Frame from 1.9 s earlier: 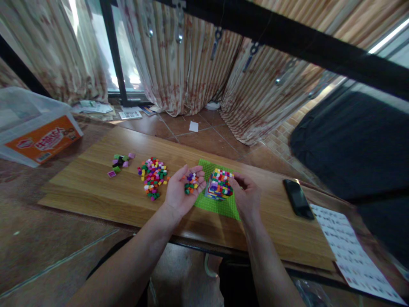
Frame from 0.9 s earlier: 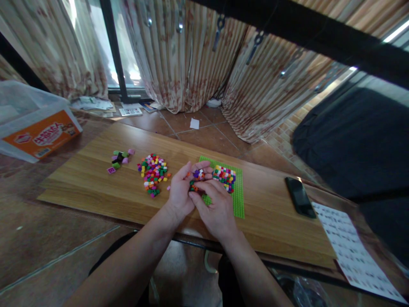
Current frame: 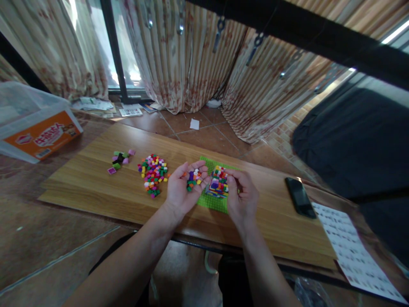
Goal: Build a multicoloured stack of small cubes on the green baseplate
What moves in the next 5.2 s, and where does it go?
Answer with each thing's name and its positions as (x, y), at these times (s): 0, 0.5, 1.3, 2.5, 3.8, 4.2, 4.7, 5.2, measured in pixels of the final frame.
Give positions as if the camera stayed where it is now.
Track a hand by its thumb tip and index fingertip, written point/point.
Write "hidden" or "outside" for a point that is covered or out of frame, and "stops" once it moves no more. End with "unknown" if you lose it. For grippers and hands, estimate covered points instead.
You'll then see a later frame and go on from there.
right hand: (231, 177)/(224, 173) (239, 175)/(237, 173) (235, 175)/(231, 173) (233, 178)/(228, 177) (230, 177)/(229, 175) (235, 174)/(232, 171) (231, 178)/(232, 172) (228, 178)/(228, 176)

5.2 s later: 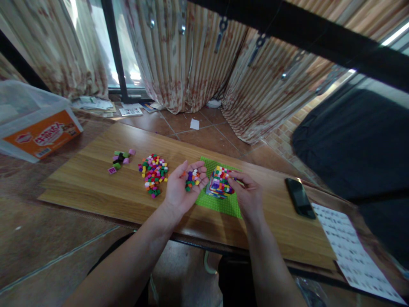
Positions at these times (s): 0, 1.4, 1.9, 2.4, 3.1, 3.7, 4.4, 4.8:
right hand: (229, 178)/(228, 176) (232, 179)/(236, 173) (231, 177)/(228, 177) (230, 177)/(233, 177) (228, 176)/(230, 171) (232, 178)/(230, 176) (194, 192)/(188, 194) (232, 178)/(229, 175)

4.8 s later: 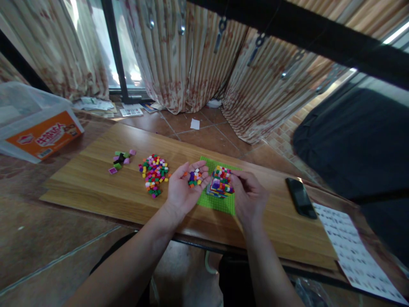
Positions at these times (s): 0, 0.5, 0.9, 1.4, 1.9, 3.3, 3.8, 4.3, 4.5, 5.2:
left hand: (190, 164)/(203, 163) (190, 164)/(203, 164) (189, 163)/(202, 164) (189, 164)/(203, 164) (189, 164)/(202, 164) (193, 163)/(209, 163) (196, 166)/(211, 166) (192, 164)/(206, 164) stops
right hand: (232, 177)/(229, 175) (231, 179)/(226, 175) (230, 180)/(225, 174) (232, 175)/(238, 166) (229, 173)/(230, 167) (202, 188)/(201, 181) (195, 191)/(192, 191) (219, 182)/(212, 177) (234, 176)/(228, 174) (232, 177)/(228, 176)

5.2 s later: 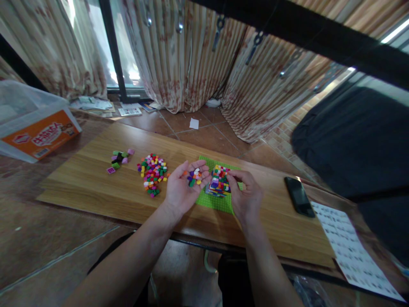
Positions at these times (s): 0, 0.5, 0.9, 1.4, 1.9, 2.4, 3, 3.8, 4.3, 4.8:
right hand: (230, 176)/(227, 175) (226, 177)/(219, 177) (226, 178)/(218, 176) (232, 173)/(233, 167) (223, 174)/(230, 166) (221, 172)/(227, 166) (222, 172)/(227, 167) (219, 174)/(224, 168) (220, 174)/(223, 168) (221, 175)/(220, 172)

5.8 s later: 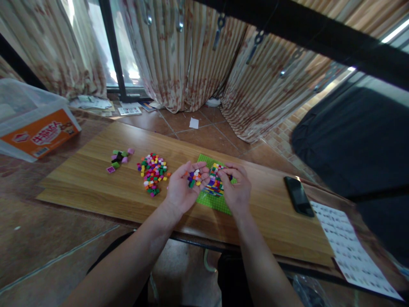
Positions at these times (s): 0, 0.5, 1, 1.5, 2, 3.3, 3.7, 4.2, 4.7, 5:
right hand: (221, 171)/(219, 173) (226, 170)/(222, 172) (225, 171)/(222, 173) (223, 172)/(221, 174) (222, 173)/(221, 174) (232, 174)/(226, 171) (222, 175)/(217, 175) (219, 173)/(215, 172) (216, 172)/(211, 171) (216, 172)/(208, 172)

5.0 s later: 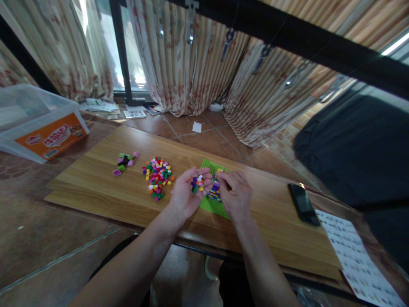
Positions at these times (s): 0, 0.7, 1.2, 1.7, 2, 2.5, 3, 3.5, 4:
right hand: (220, 178)/(213, 177) (221, 180)/(212, 180) (219, 180)/(212, 179) (229, 181)/(225, 174) (217, 185)/(213, 181) (205, 187)/(203, 186) (205, 189)/(202, 186) (228, 180)/(224, 178) (223, 178)/(220, 177)

